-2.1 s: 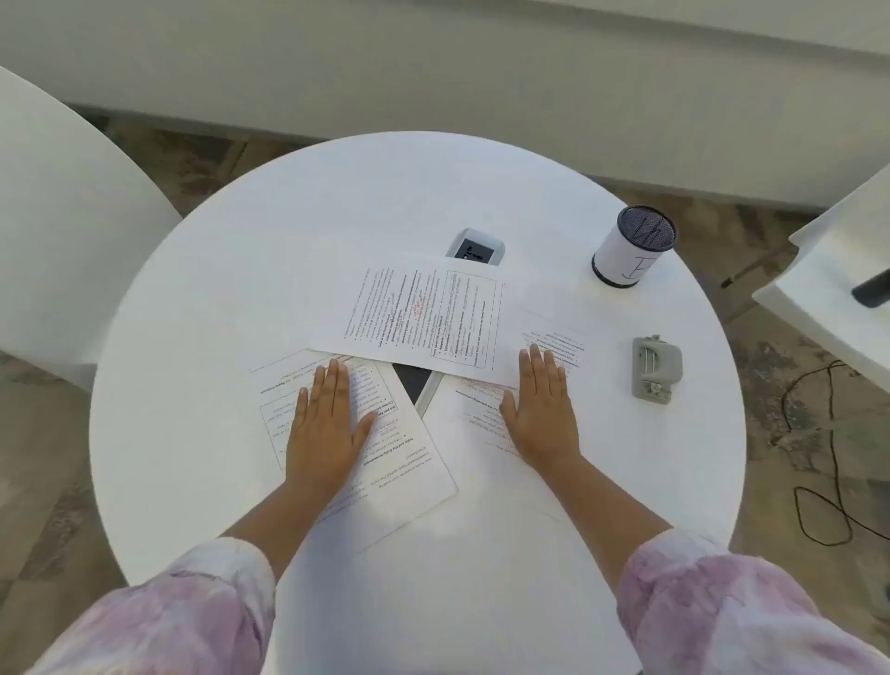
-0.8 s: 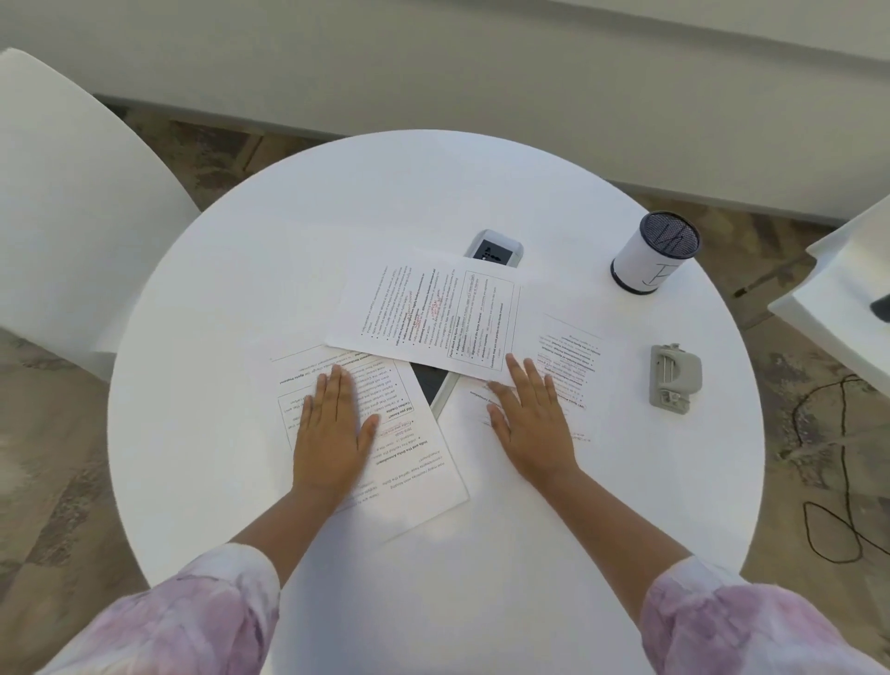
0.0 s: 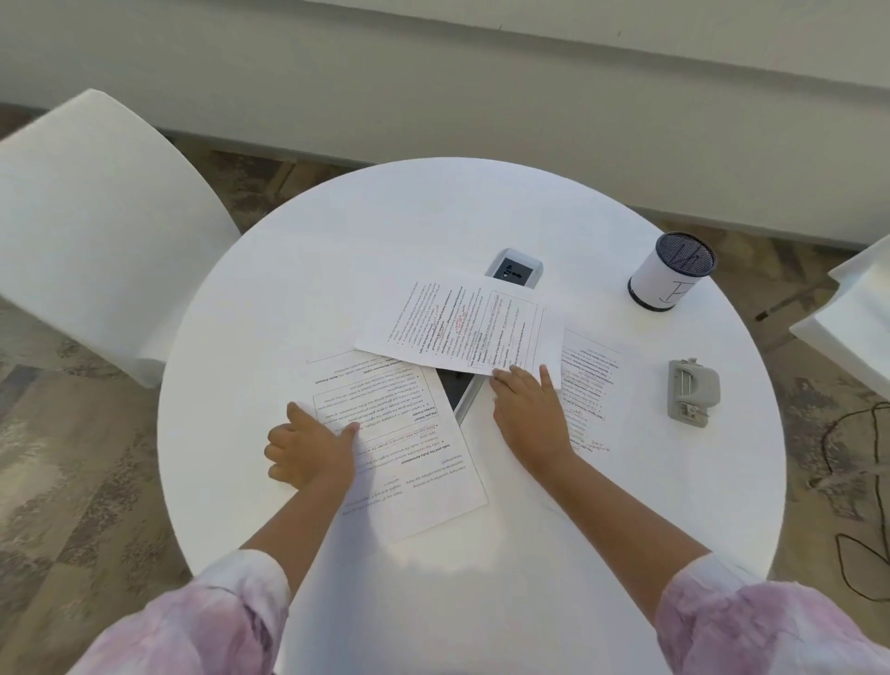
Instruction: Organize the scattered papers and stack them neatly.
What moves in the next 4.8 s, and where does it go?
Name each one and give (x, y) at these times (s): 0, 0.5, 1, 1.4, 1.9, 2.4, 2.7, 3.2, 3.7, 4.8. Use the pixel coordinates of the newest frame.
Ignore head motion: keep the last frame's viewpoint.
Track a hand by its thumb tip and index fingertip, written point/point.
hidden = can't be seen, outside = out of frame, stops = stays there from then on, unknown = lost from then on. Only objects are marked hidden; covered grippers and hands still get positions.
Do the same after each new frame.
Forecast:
printed paper with red marks: (462, 324) (477, 326) (470, 355) (470, 360) (463, 374) (471, 384) (465, 383) (462, 384) (467, 351) (462, 284)
printed paper sheets: (389, 434) (406, 420) (425, 437) (430, 448) (430, 470) (429, 464) (421, 456) (426, 459) hidden hidden
left hand: (354, 425)/(293, 415) (360, 410)/(309, 388) (390, 423)/(337, 425) (400, 399)/(377, 409) (374, 386)/(365, 396) (367, 368)/(341, 370) (369, 355)/(355, 378) (395, 372)/(391, 365) (390, 322)/(401, 322) (412, 292)/(412, 277)
right hand: (502, 402)/(493, 376) (510, 402)/(494, 381) (495, 428)/(472, 410) (478, 431)/(458, 408) (439, 422)/(439, 415) (485, 418)/(505, 365) (459, 438)/(488, 379) (467, 420)/(488, 367) (541, 333)/(534, 336) (544, 306)/(540, 296)

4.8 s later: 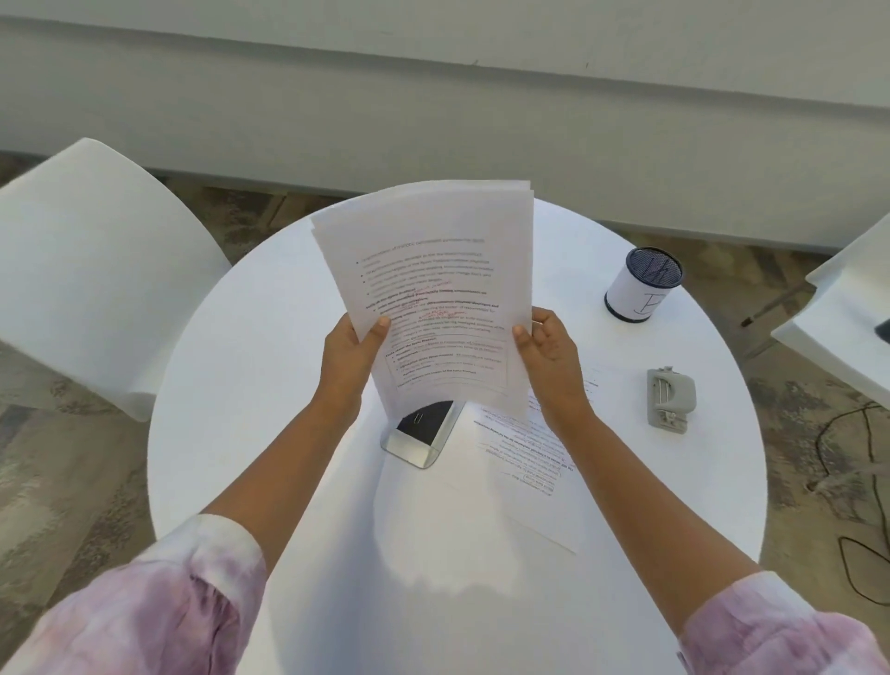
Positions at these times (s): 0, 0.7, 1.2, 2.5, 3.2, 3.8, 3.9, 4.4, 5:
printed paper with red marks: (437, 306) (448, 320) (419, 382) (417, 417) (421, 411) (368, 439) (375, 431) hidden hidden
printed paper sheets: (531, 448) (531, 448) (539, 427) (538, 407) (507, 337) (441, 400) (447, 410) (435, 416) (456, 381)
left hand: (389, 316)/(389, 302) (388, 354)/(394, 343) (354, 389)/(367, 389) (354, 425)/(351, 435) (361, 412)/(356, 410) (355, 414)/(364, 422) (358, 411)/(366, 420) (372, 423)/(367, 420) (389, 391)/(393, 384)
right hand: (515, 324)/(511, 315) (507, 359)/(503, 341) (554, 445)/(603, 441) (560, 429)/(599, 407) (536, 319)/(549, 342) (500, 372)/(514, 391) (499, 383)/(514, 394) (488, 408)/(506, 409) (529, 381)/(529, 368)

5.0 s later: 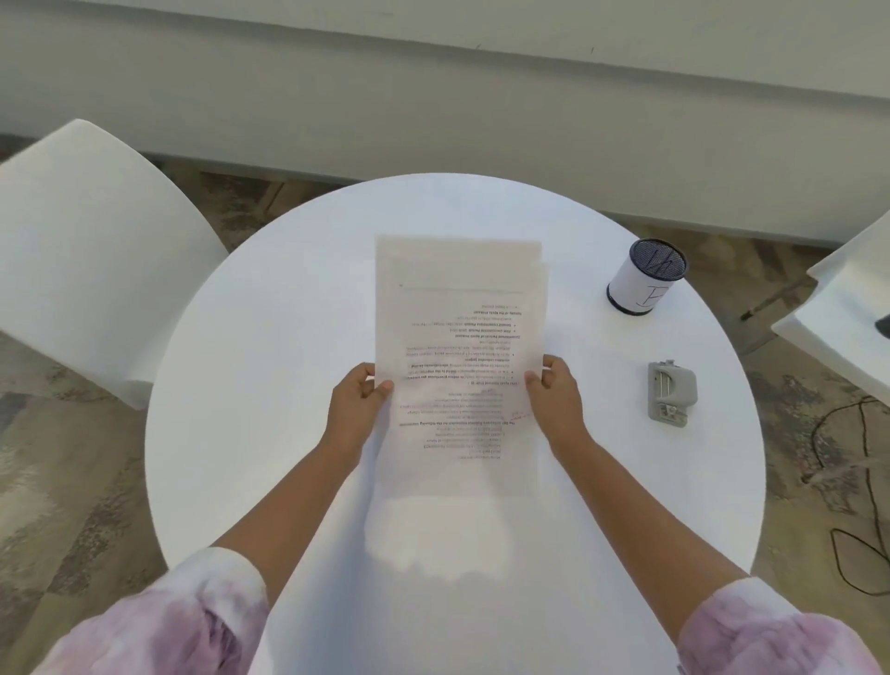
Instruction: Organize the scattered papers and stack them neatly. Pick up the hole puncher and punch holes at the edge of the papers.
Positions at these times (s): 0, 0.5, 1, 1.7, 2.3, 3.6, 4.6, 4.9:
printed paper sheets: (459, 373) (459, 311) (451, 310) (427, 306) (455, 304) (433, 337) (476, 327) (480, 302)
left hand: (389, 382)/(393, 375) (385, 327)/(383, 316) (377, 336)/(386, 321) (380, 352)/(384, 334) (358, 346)/(360, 332) (360, 347)/(360, 337) (371, 367)/(376, 347) (388, 328)/(397, 318)
right hand: (530, 372)/(530, 359) (535, 328)/(542, 310) (528, 342)/(527, 337) (503, 381)/(503, 356) (568, 341)/(560, 323) (551, 348)/(562, 334) (533, 363)/(528, 340) (531, 345)/(528, 322)

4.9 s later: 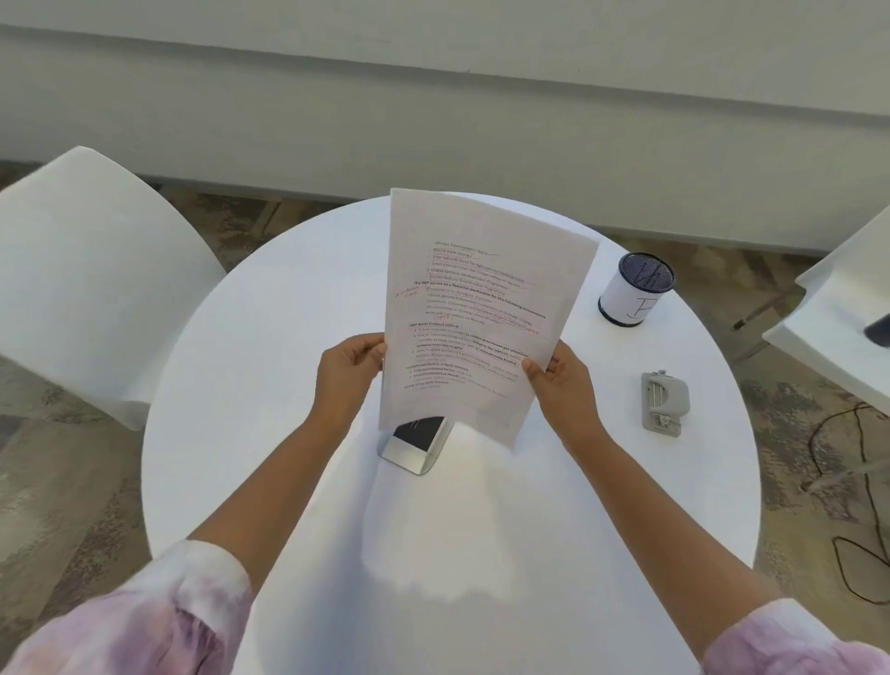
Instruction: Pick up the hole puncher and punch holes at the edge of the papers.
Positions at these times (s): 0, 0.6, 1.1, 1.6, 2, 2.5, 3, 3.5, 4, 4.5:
printed paper sheets: (473, 317) (459, 309) (459, 313) (428, 336) (457, 344) (467, 344) (451, 354) (459, 353) (409, 371) (439, 361)
left hand: (384, 345)/(393, 334) (366, 338)/(380, 328) (369, 345)/(383, 332) (366, 373)/(373, 363) (387, 381)/(384, 375) (353, 349)/(359, 347) (356, 362)/(360, 345) (370, 376)/(372, 355) (359, 372)/(365, 361) (387, 411)/(380, 386)
right hand: (523, 359)/(520, 336) (526, 351)/(519, 333) (528, 353)/(517, 337) (540, 376)/(574, 385) (523, 394)/(526, 381) (554, 376)/(552, 362) (537, 370)/(541, 348) (530, 381)/(530, 363) (535, 379)/(572, 347) (480, 411)/(507, 383)

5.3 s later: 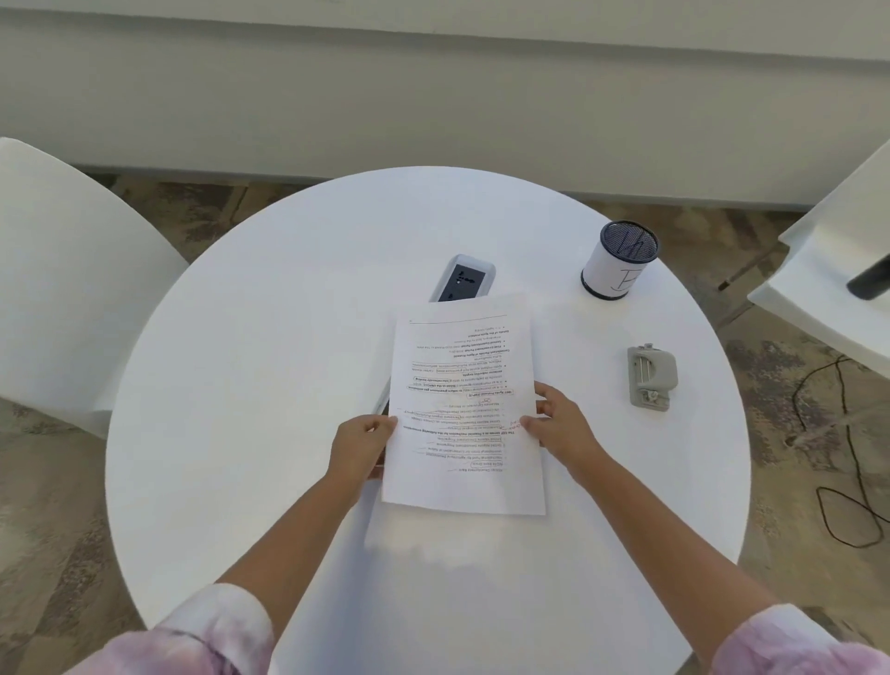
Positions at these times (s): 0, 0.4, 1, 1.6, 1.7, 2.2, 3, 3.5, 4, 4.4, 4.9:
gray hole puncher: (652, 376) (652, 376) (653, 376) (570, 404) (565, 405) (560, 405) (551, 405) (552, 397) (548, 397) (546, 412) (547, 412)
left hand: (392, 418)/(399, 427) (392, 417)/(401, 415) (397, 419)/(406, 416) (399, 418)/(408, 414) (400, 420)/(409, 415) (402, 419)/(411, 415) (411, 420)/(421, 416) (413, 421)/(420, 409) (407, 411)/(407, 384) stops
right hand: (522, 420)/(520, 386) (570, 379)/(574, 357) (660, 370)/(678, 368) (586, 395)/(583, 382) (581, 397)/(578, 385) (575, 398)/(573, 384) (561, 397)/(559, 383) (561, 388)/(562, 378) (546, 344)/(548, 330) (530, 351)/(548, 336) (527, 355)/(547, 330)

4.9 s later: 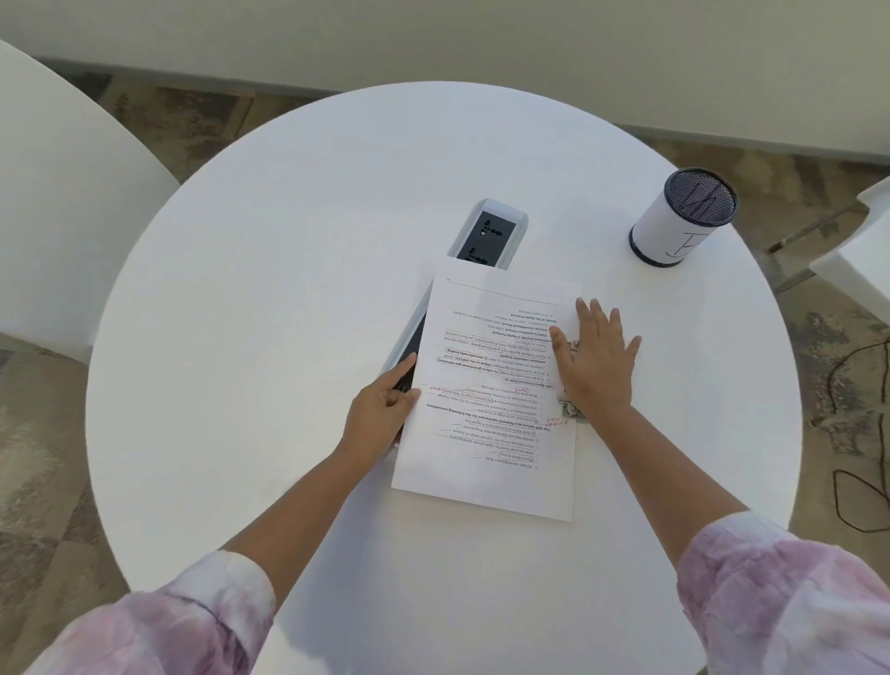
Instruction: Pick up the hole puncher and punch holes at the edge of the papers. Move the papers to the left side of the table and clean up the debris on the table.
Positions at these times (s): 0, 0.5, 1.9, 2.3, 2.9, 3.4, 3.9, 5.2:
printed paper sheets: (494, 387) (494, 384) (491, 386) (488, 378) (425, 379) (432, 388) (466, 367) (444, 352)
gray hole puncher: (573, 395) (573, 392) (578, 379) (598, 369) (673, 387) (688, 395) (696, 400) (696, 400)
left hand: (415, 386)/(410, 351) (418, 388)/(406, 352) (416, 390)/(421, 369) (411, 378)/(417, 360) (347, 382)/(352, 364) (357, 398)/(361, 385) (379, 388)/(387, 374) (351, 379)/(355, 361)
right hand: (557, 329)/(583, 300) (560, 332)/(593, 297) (582, 353)/(601, 339) (605, 358)/(622, 335) (687, 376)/(708, 353) (706, 384)/(726, 362) (602, 408)/(599, 394) (598, 399)/(600, 376)

